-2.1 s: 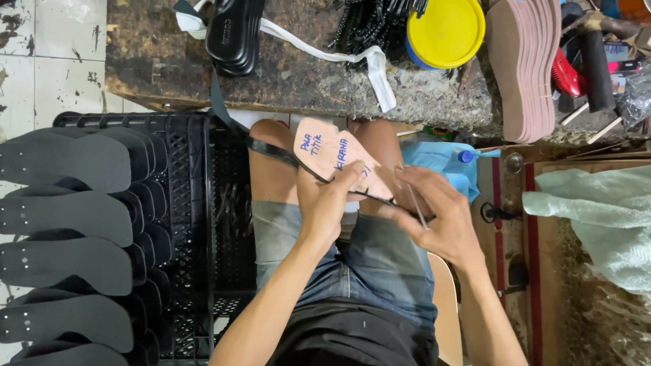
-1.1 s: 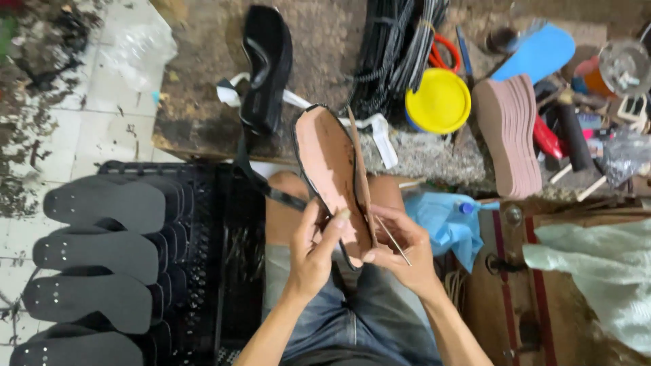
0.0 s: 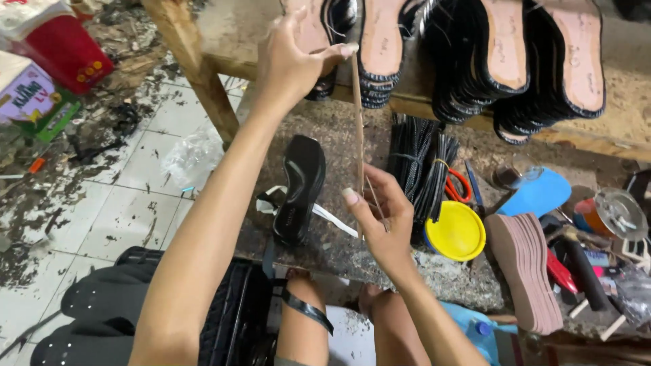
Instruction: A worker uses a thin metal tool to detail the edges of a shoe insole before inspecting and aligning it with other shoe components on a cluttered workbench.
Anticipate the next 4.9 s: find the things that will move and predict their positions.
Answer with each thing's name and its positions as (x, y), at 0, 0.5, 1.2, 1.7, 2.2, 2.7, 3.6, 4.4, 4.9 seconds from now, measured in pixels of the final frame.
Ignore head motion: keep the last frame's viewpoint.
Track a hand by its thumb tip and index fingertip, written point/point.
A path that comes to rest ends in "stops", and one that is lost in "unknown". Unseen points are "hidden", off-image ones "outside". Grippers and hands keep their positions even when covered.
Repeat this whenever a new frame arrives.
pink insole template with blue writing: (359, 142) (368, 168) (351, 295) (385, 338) (382, 339) outside outside outside outside
thin metal tool: (376, 203) (383, 221) (381, 346) outside outside outside outside outside outside
black insole with pink underside: (310, 25) (334, 42) hidden hidden hidden hidden hidden hidden hidden
black insole with pink underside: (301, 185) (301, 185) (301, 185) (320, 195) (375, 347) (374, 348) (383, 355) outside outside
left hand: (353, 45)/(305, 8) (314, 22)/(328, 28) (359, 308)/(353, 300) (319, 225)/(300, 209) outside outside/(351, 348) outside/(355, 349) outside outside
right hand: (348, 192)/(356, 167) (357, 212)/(364, 188) (355, 346)/(368, 309) outside/(390, 348) outside/(392, 359) outside outside outside outside

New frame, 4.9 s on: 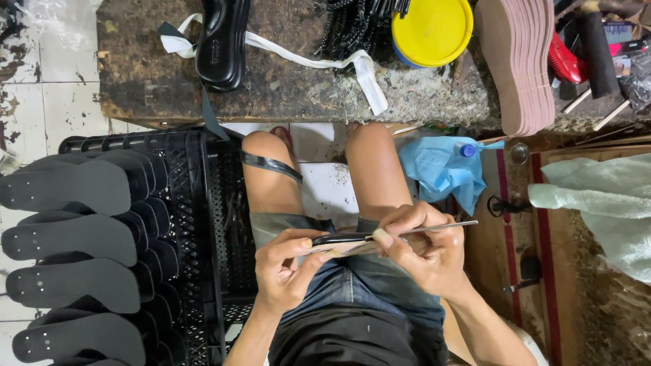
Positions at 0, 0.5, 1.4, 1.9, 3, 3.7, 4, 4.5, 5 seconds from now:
pink insole template with blue writing: (358, 249) (371, 202) (394, 178) (352, 195) (312, 223) (321, 254) (320, 251) (330, 174) (333, 169)
thin metal tool: (427, 229) (408, 258) (382, 247) (417, 214) (444, 238) (438, 236) (437, 234) (394, 259) (389, 245)
black insole with pink underside: (348, 239) (342, 235) (392, 203) (344, 218) (308, 200) (312, 237) (312, 234) (323, 203) (321, 196)
left hand: (323, 252)/(310, 244) (329, 203)/(303, 179) (343, 161)/(318, 156) (315, 178)/(292, 168) (343, 239)/(329, 212) (354, 257)/(346, 247) (353, 256)/(348, 244) (366, 180)/(336, 163) (368, 168)/(339, 161)
right hand: (381, 234)/(389, 237) (375, 244)/(384, 246) (371, 212)/(365, 221) (391, 211)/(396, 186) (406, 224)/(397, 219) (389, 240)/(399, 240) (391, 234)/(400, 235) (373, 218)/(370, 233) (375, 210)/(371, 220)

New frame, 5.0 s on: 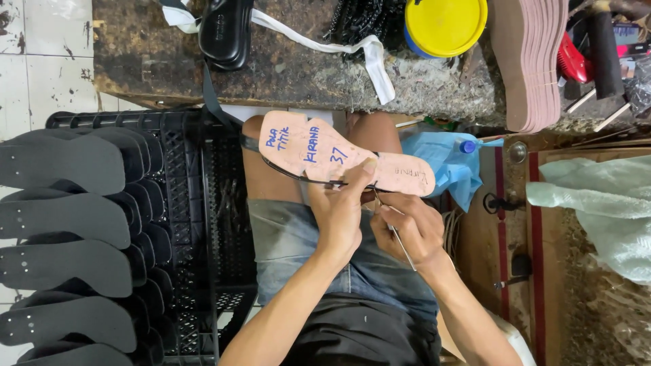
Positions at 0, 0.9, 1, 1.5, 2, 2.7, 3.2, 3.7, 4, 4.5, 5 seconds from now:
pink insole template with blue writing: (342, 158) (335, 181) (339, 183) (361, 160) (367, 158) (372, 159) (371, 159) (370, 161) (367, 159) (351, 158) (382, 120)
thin metal tool: (397, 236) (403, 208) (405, 206) (403, 221) (401, 222) (390, 221) (388, 219) (385, 219) (382, 217) (395, 197) (396, 183)
black insole with pink underside: (331, 183) (340, 214) (341, 215) (363, 185) (367, 180) (372, 181) (371, 179) (367, 181) (363, 181) (343, 183) (371, 133)
left hand: (378, 157)/(347, 149) (348, 190)/(321, 169) (344, 184)/(315, 160) (351, 154)/(327, 145) (358, 151)/(336, 144) (361, 152)/(341, 144) (360, 151)/(341, 144) (357, 152)/(338, 146) (354, 152)/(335, 145) (359, 169)/(334, 141) (387, 229)/(373, 174)
right hand: (384, 200)/(380, 211) (379, 228)/(386, 185) (381, 229)/(388, 186) (384, 198)/(379, 198) (387, 190)/(382, 205) (377, 192)/(371, 207) (375, 190)/(370, 205) (374, 193)/(369, 206) (366, 195)/(361, 206) (371, 219)/(380, 174) (381, 196)/(380, 151)

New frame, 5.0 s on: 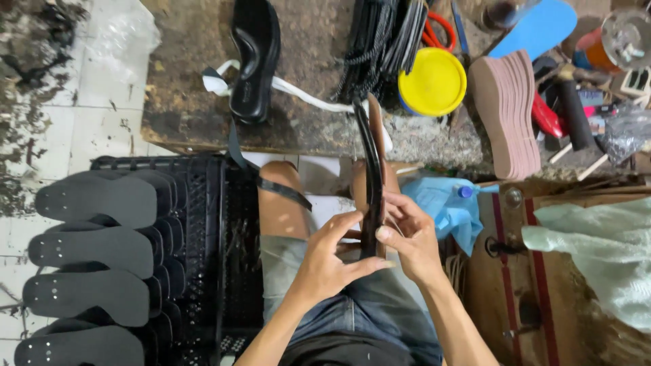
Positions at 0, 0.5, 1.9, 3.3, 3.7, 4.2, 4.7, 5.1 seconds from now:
pink insole template with blue writing: (378, 168) (370, 103) (319, 135) (356, 201) (363, 195) (353, 239) stops
thin metal tool: (392, 220) (371, 162) (356, 179) (372, 223) (373, 237) (389, 253) stops
black insole with pink underside: (370, 178) (310, 38) outside hidden hidden hidden hidden hidden
black insole with pink underside: (255, 55) (255, 55) (255, 55) (249, 58) (353, 196) (328, 203) (334, 200) (338, 202)
left hand: (384, 260)/(372, 212) (290, 151)/(279, 125) (332, 156)/(323, 128) (262, 118)/(247, 100) (362, 272)/(357, 236) (340, 237)/(321, 208) (339, 236)/(324, 213) (338, 235)/(324, 215)
right hand: (379, 230)/(378, 193) (361, 177)/(362, 132) (329, 194)/(346, 159) (355, 239)/(361, 209) (355, 248)/(363, 215) (372, 274)/(379, 246) (368, 272)/(376, 246) (366, 272)/(377, 248)

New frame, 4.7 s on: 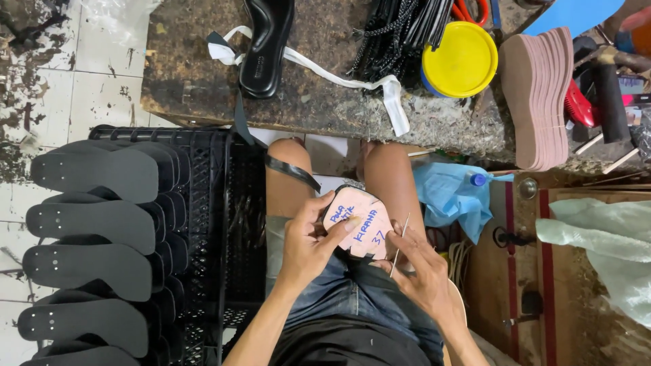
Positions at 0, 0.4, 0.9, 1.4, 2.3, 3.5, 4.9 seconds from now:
pink insole template with blue writing: (364, 226) (365, 228) (377, 237) (378, 258) (381, 266) (420, 195) (410, 195)
thin metal tool: (400, 244) (399, 245) (441, 252) (445, 250) (459, 245) (415, 259) (430, 260)
black insole with pink underside: (349, 185) (353, 187) (369, 201) (375, 236) (382, 251) (420, 217) (410, 216)
left hand: (353, 225)/(337, 198) (352, 223)/(336, 200) (350, 229)/(333, 206) (348, 261)/(333, 242) (350, 268)/(339, 255) (379, 173)/(348, 165) (369, 174)/(336, 163)
right hand: (379, 262)/(389, 236) (377, 262)/(389, 237) (432, 245)/(424, 221) (411, 257)/(414, 245) (431, 252)/(425, 246) (398, 223)/(398, 238) (414, 225)/(414, 242)

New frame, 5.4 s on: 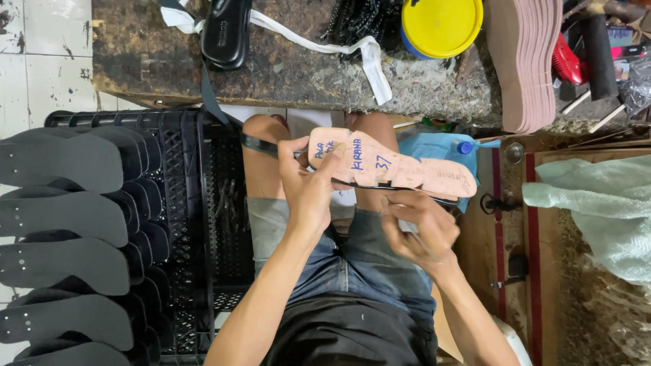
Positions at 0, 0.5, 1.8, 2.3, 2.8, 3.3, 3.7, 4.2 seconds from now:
pink insole template with blue writing: (387, 165) (348, 182) (323, 242) (327, 227) (353, 162) (352, 160) (351, 160) (359, 163)
thin metal tool: (413, 230) (409, 199) (451, 229) (452, 226) (409, 245) (404, 239) (407, 240) (382, 230)
black insole with pink underside: (387, 187) (346, 202) (317, 227) (328, 207) (338, 187) (335, 183) (328, 183) (358, 186)
left hand: (339, 147)/(309, 140) (317, 166)/(291, 152) (353, 247)/(346, 230) (359, 246)/(358, 236) (377, 159)/(346, 154) (382, 159)/(354, 151) (373, 161)/(354, 156) (377, 166)/(364, 158)
right hand: (393, 198)/(392, 214) (387, 213)/(397, 176) (400, 232)/(412, 232) (405, 223)/(416, 222) (394, 207)/(389, 219) (399, 204)/(391, 214) (392, 202)/(385, 215) (366, 196)/(364, 209)

